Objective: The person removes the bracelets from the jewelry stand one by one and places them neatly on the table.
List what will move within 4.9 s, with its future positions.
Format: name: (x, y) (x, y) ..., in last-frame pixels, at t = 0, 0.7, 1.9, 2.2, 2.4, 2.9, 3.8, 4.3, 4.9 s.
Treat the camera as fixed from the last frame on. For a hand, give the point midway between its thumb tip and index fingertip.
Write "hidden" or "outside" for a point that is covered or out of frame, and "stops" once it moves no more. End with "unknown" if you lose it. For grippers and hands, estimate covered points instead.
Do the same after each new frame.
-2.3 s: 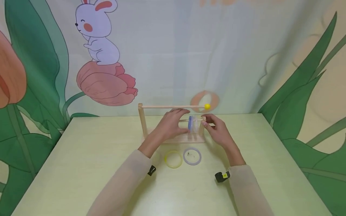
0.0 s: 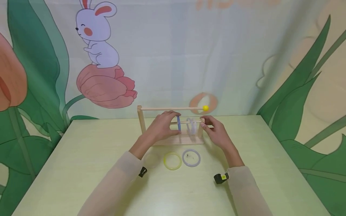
blue bangle: (179, 125) (170, 127) (163, 134) (161, 138) (159, 143) (157, 161) (151, 176) (151, 178) (153, 179)
left hand: (180, 122) (171, 125) (165, 131) (163, 135) (161, 140) (160, 156) (152, 169) (151, 172) (153, 173)

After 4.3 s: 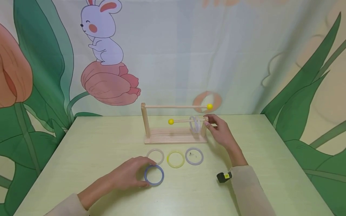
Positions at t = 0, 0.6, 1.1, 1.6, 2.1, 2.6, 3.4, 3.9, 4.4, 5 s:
left hand: (154, 169) (156, 171) (156, 171) (169, 159) (185, 132) (190, 120) (196, 121) (196, 122) (196, 122) (192, 122)

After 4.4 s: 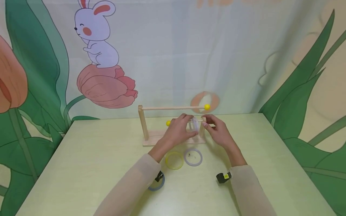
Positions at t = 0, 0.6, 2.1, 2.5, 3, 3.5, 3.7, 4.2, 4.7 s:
pale lavender bangle: (195, 125) (190, 125) (166, 135) (167, 146) (172, 162) (177, 170) (178, 176) (177, 179) (177, 179)
left hand: (194, 123) (190, 123) (167, 132) (168, 142) (173, 157) (177, 164) (177, 168) (176, 172) (177, 173)

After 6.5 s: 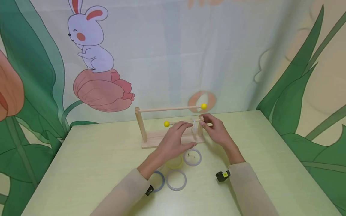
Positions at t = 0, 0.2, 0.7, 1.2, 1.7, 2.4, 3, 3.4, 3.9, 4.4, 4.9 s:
translucent white bangle: (195, 125) (195, 125) (195, 125) (195, 124) (193, 124) (191, 126) (191, 126) (191, 126) (183, 125) (170, 128) (165, 131)
left hand: (193, 132) (195, 127) (194, 122) (196, 122) (194, 122) (192, 124) (193, 124) (191, 124) (184, 123) (172, 125) (167, 127)

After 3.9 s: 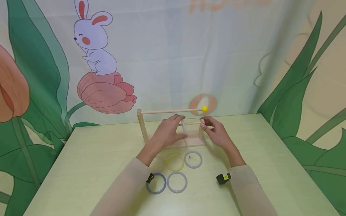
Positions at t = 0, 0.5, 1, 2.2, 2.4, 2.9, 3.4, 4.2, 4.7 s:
translucent white bangle: (184, 127) (172, 130) (166, 133) (170, 145) (176, 153) (191, 171) (194, 177) stops
left hand: (185, 125) (173, 127) (168, 129) (172, 142) (177, 148) (191, 164) (194, 169) stops

